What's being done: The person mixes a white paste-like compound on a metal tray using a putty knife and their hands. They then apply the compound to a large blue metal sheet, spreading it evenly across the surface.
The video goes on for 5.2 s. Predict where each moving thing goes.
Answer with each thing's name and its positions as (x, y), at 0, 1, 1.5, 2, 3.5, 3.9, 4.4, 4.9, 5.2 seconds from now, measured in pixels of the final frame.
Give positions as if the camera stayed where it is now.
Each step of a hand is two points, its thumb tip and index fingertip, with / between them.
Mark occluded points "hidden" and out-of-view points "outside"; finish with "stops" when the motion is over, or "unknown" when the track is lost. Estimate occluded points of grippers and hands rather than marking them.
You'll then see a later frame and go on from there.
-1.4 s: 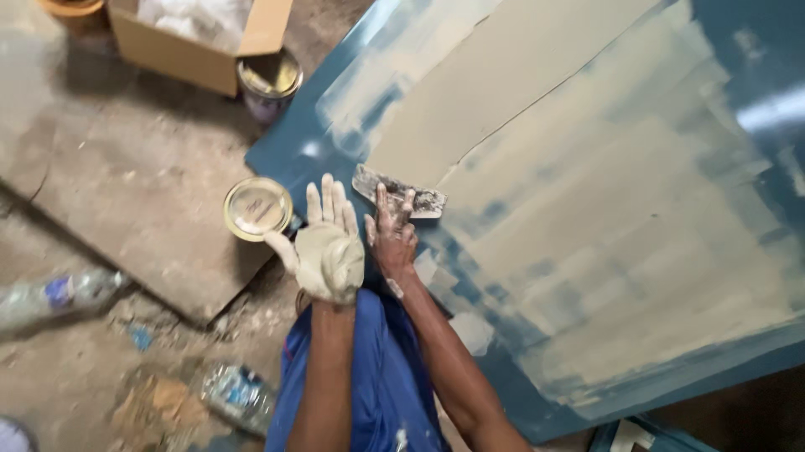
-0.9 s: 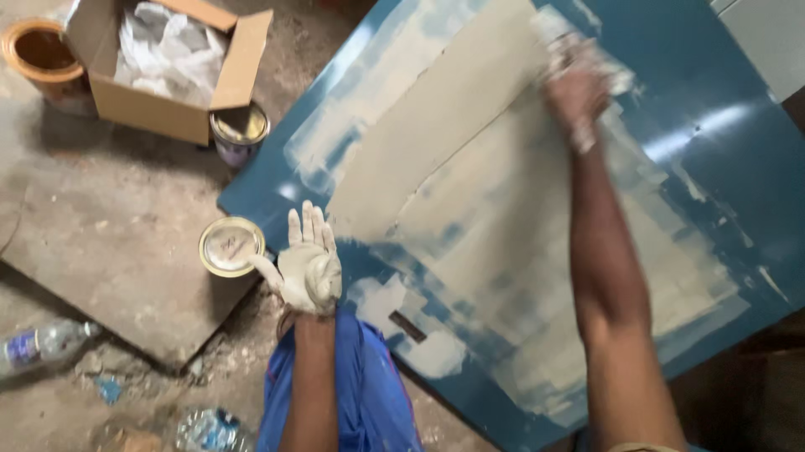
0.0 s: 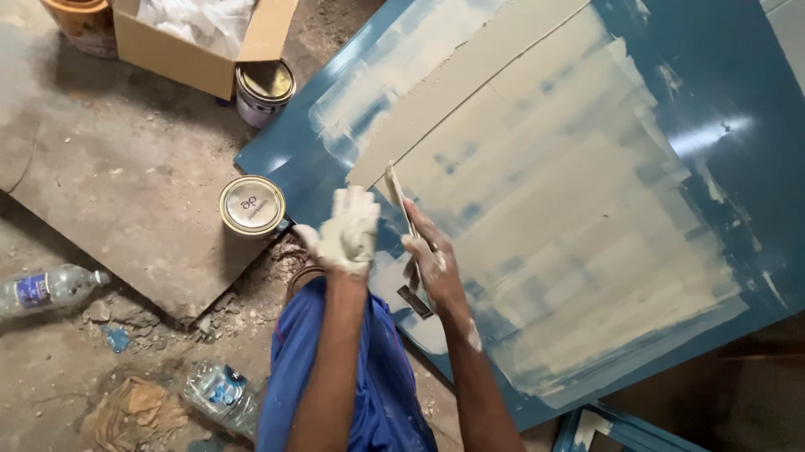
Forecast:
flat metal putty knife: (401, 207) (492, 87) (362, 182) (408, 187) (481, 379) (455, 329) (360, 222) (472, 369) (479, 430)
lump of off-white putty: (352, 239) (324, 245) (296, 233) (302, 242) (399, 376) outside outside (395, 405) (424, 376)
left hand: (290, 224)/(341, 187) (261, 224)/(305, 176) (237, 219)/(272, 163) (234, 228)/(290, 174) (347, 389)/(382, 327) outside/(299, 413) outside/(298, 411) (346, 411)/(391, 387) (364, 386)/(384, 341)
right hand: (407, 249)/(406, 214) (463, 68)/(495, 55) (327, 194)/(347, 173) (427, 207)/(415, 200) (490, 416)/(473, 390) (465, 362)/(445, 333) (366, 253)/(347, 244) (504, 393)/(462, 367) (518, 435)/(478, 421)

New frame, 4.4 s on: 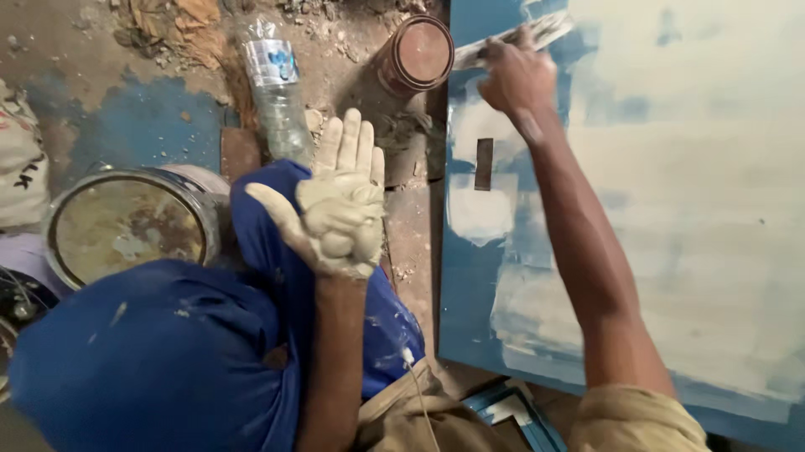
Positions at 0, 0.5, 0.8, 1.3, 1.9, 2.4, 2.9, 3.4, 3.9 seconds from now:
flat metal putty knife: (512, 40) (514, 242) (477, 295) (499, 186) (512, 142) (484, 148) (587, 143) (489, 222) (534, 225)
lump of off-white putty: (342, 218) (413, 217) (450, 225) (384, 201) (388, 199) (391, 194) (389, 189) (394, 190) (404, 184)
left hand: (257, 195)/(341, 125) (364, 187)/(425, 197) (395, 184)/(438, 169) (316, 183)/(368, 132) (316, 183)/(371, 128) (320, 176)/(373, 125) (320, 173)/(370, 120) (324, 171)/(375, 122) (337, 162)/(385, 117)
right hand: (488, 79)/(477, 56) (530, 282)/(503, 236) (517, 322)/(478, 289) (537, 209)/(502, 183) (553, 155)/(513, 139) (510, 161)/(479, 145) (613, 159)/(592, 143) (508, 241)/(484, 218) (575, 248)/(528, 229)

